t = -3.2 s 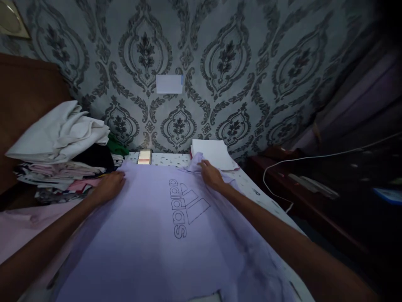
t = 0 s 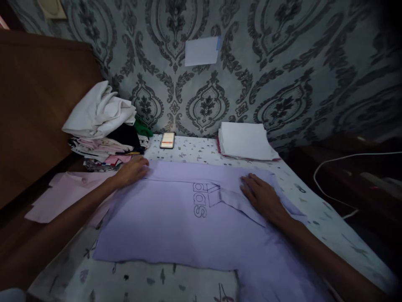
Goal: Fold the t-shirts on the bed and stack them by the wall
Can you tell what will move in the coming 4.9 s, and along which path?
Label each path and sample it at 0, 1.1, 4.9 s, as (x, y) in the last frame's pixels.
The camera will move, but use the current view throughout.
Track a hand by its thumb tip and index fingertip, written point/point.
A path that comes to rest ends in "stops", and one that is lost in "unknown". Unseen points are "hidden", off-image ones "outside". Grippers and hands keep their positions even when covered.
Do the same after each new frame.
lavender t-shirt: (192, 211) (192, 211) (184, 193)
left hand: (146, 169)/(147, 166) (157, 175)/(155, 165) unknown
right hand: (241, 186)/(239, 178) (255, 173)/(255, 166) (286, 210)/(286, 212)

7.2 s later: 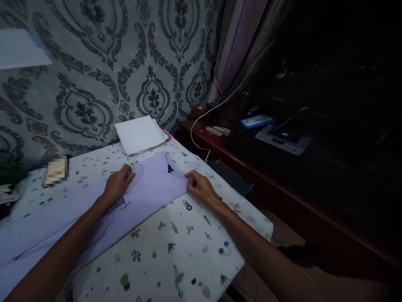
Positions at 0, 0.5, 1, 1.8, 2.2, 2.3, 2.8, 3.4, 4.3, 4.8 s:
lavender t-shirt: (110, 211) (100, 218) (104, 215) (109, 207) (109, 207) (109, 207) (107, 207) (106, 209) (119, 202) (124, 198)
left hand: (135, 173)/(133, 172) (127, 173)/(128, 175) (122, 184)/(123, 178) outside (0, 262)/(9, 237) (38, 253)/(42, 228) outside outside (57, 224)/(59, 207) (80, 219)/(74, 206)
right hand: (190, 184)/(185, 178) (158, 175)/(158, 173) (148, 168)/(149, 166) (130, 186)/(130, 177) (130, 186)/(129, 177) (130, 186)/(130, 177) (112, 195)/(113, 185) (7, 243)/(5, 245) (69, 194)/(50, 202) (67, 188)/(72, 178)

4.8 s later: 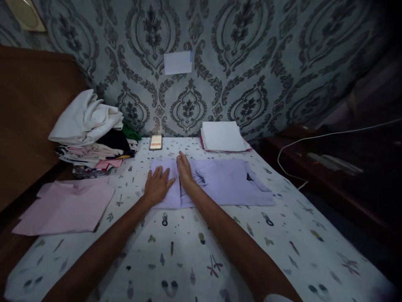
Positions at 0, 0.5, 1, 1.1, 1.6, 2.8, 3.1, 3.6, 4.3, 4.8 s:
lavender t-shirt: (204, 182) (204, 183) (203, 182) (203, 183) (204, 184) (204, 183) (202, 184) (220, 183) stops
left hand: (173, 180)/(168, 170) (156, 160)/(156, 161) (159, 159)/(155, 160) (157, 159)/(154, 160) (154, 212)/(157, 205) (151, 187)/(147, 179) (157, 185)/(152, 183) (197, 174)/(194, 168) (207, 197)/(204, 182) (197, 203)/(198, 203)
right hand: (176, 155)/(176, 151) (162, 173)/(165, 165) (162, 173)/(164, 165) (161, 173)/(164, 165) (162, 173)/(163, 166) (173, 163)/(169, 158) (170, 166)/(168, 162) (206, 158)/(189, 161) (208, 168)/(210, 154) (210, 167)/(211, 152)

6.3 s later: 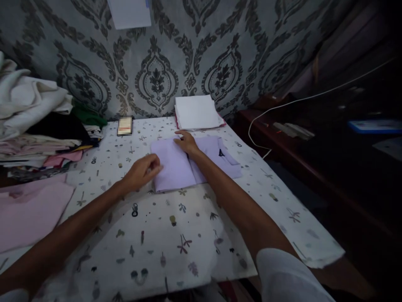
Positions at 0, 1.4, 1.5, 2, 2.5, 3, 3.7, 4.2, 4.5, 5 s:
lavender t-shirt: (192, 163) (194, 162) (194, 162) (194, 162) (192, 162) (218, 157) (219, 155) (221, 159) (221, 159) (218, 157)
left hand: (161, 166)/(157, 168) (156, 168)/(155, 162) (161, 162)/(160, 152) (165, 163)/(161, 151) (159, 167)/(155, 167) (227, 144)/(223, 135) (240, 158)/(233, 145) (233, 156)/(232, 152) (209, 144)/(210, 139) (218, 166)/(208, 155)
right hand: (175, 140)/(173, 134) (170, 149)/(169, 142) (168, 152)/(168, 146) (172, 153)/(173, 146) (177, 153)/(176, 145) (232, 137)/(207, 134) (251, 138)/(225, 131) (228, 134)/(222, 129) (217, 143)/(214, 139) (216, 145)/(213, 140)

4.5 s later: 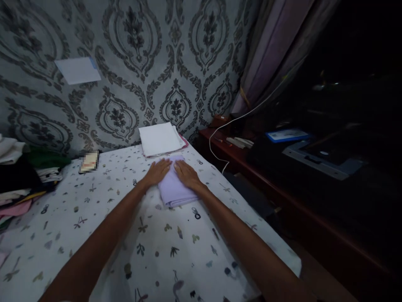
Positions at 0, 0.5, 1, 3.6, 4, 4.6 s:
lavender t-shirt: (177, 183) (175, 181) (174, 182) (160, 136) (160, 135) (156, 137)
left hand: (169, 168)/(172, 163) (171, 191)/(163, 182) (164, 207)/(162, 213) (147, 134)/(144, 134) (148, 132)/(142, 129) (155, 147)/(147, 139)
right hand: (174, 167)/(174, 163) (175, 169)/(175, 163) (154, 168)/(153, 164) (173, 134)/(174, 128) (172, 131)/(175, 124) (159, 134)/(164, 127)

